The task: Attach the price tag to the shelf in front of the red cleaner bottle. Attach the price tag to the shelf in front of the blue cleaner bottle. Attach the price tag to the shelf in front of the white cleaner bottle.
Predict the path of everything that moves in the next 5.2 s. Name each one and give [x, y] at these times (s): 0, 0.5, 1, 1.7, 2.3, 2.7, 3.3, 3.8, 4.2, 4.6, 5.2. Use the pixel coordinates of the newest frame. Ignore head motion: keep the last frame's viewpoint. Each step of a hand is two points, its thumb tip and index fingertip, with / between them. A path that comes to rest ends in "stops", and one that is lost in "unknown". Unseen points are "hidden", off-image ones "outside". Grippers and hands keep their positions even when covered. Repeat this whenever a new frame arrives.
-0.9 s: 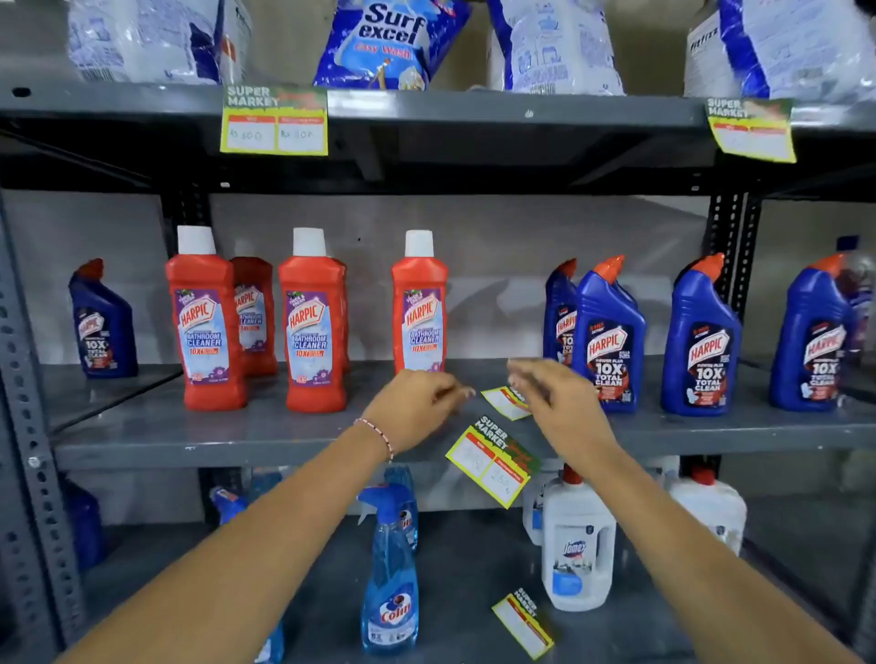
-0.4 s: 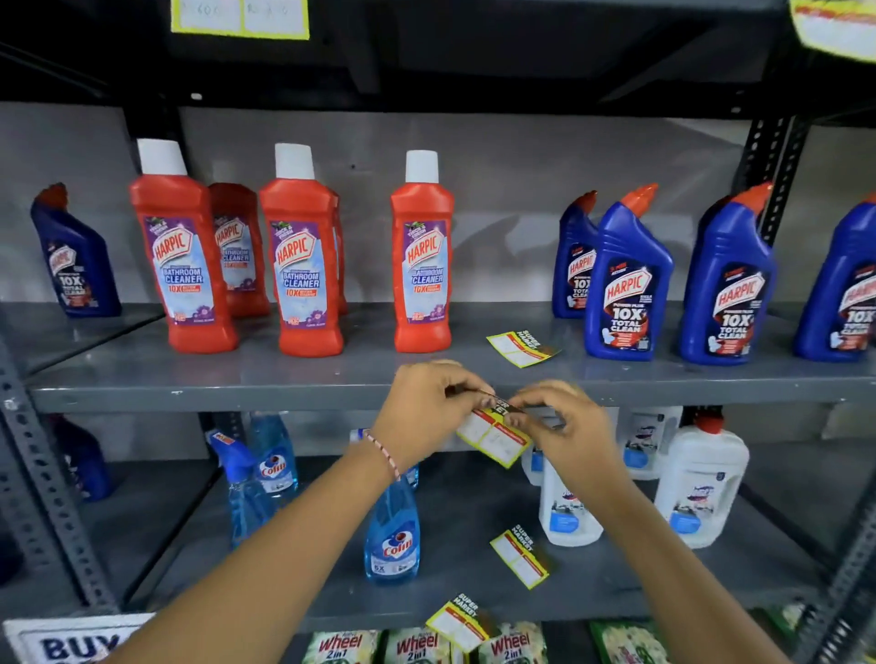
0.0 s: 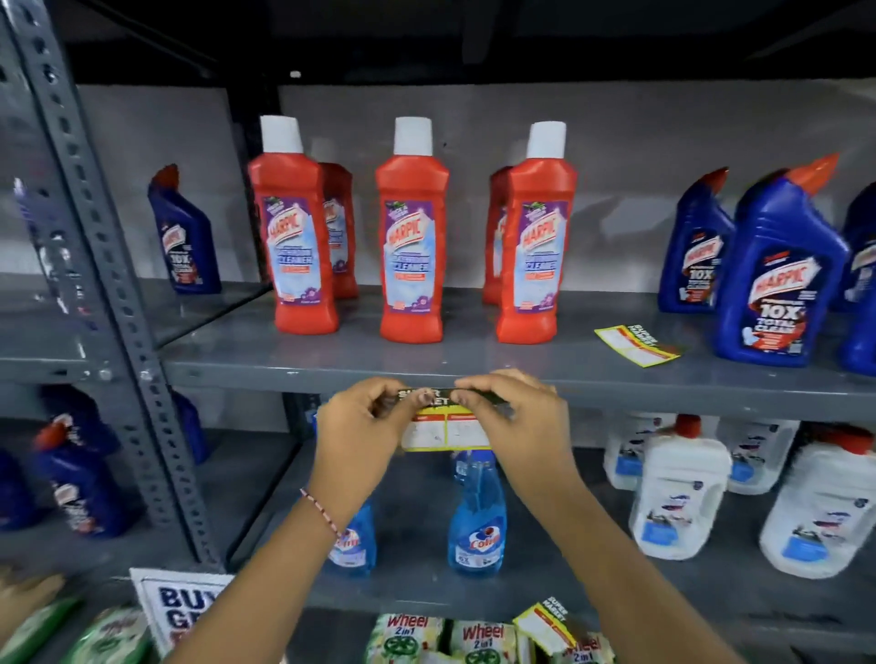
yellow-green price tag marked 300/150: [445, 422] [396, 405] [405, 405] stops
yellow-green price tag marked 198/99: [637, 344] [637, 344] [613, 342] [676, 370] outside outside outside stops
yellow-green supermarket price tag: [612, 568] [612, 568] [612, 568] [612, 568] [612, 568] [612, 568] [612, 568] [612, 565] [687, 628] outside [776, 659]
left hand: [422, 392]/[417, 407] [377, 372]/[363, 392] [412, 354]/[423, 351] [665, 330]/[659, 308] outside outside/[871, 413] [718, 506]/[708, 520] [614, 537]/[606, 523] [679, 600]/[680, 597] [767, 643]/[761, 650] [743, 624]/[731, 633]
right hand: [457, 396]/[455, 386] [407, 380]/[405, 376] [591, 341]/[596, 322] [719, 357]/[717, 338] outside outside [867, 497]/outside [621, 582]/[636, 562] [703, 614]/[699, 604] [800, 656]/[799, 646] [839, 657]/[842, 654]

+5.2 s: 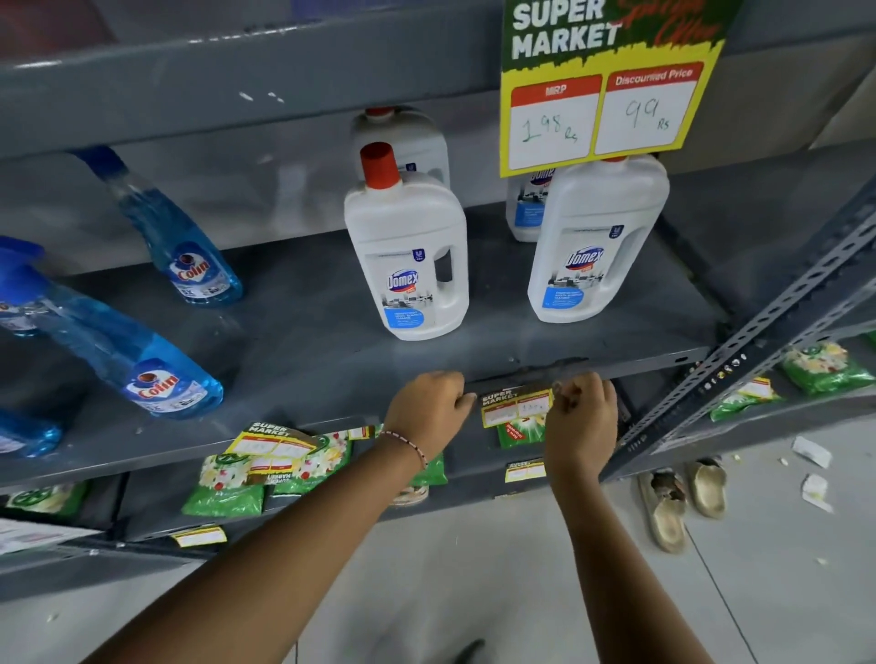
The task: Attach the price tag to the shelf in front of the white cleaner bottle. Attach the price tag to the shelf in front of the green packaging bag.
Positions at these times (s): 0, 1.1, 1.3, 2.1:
yellow-green supermarket price tag: [516, 407] [495, 410] stops
yellow-green supermarket price tag: [271, 444] [106, 498] [81, 494] [86, 493]
left hand: [471, 393]/[451, 407] [89, 504]/[91, 504] [53, 491]/[59, 499] [63, 475]/[53, 495]
right hand: [565, 396]/[563, 396] [124, 487]/[120, 482] [97, 477]/[95, 468] [103, 476]/[102, 474]

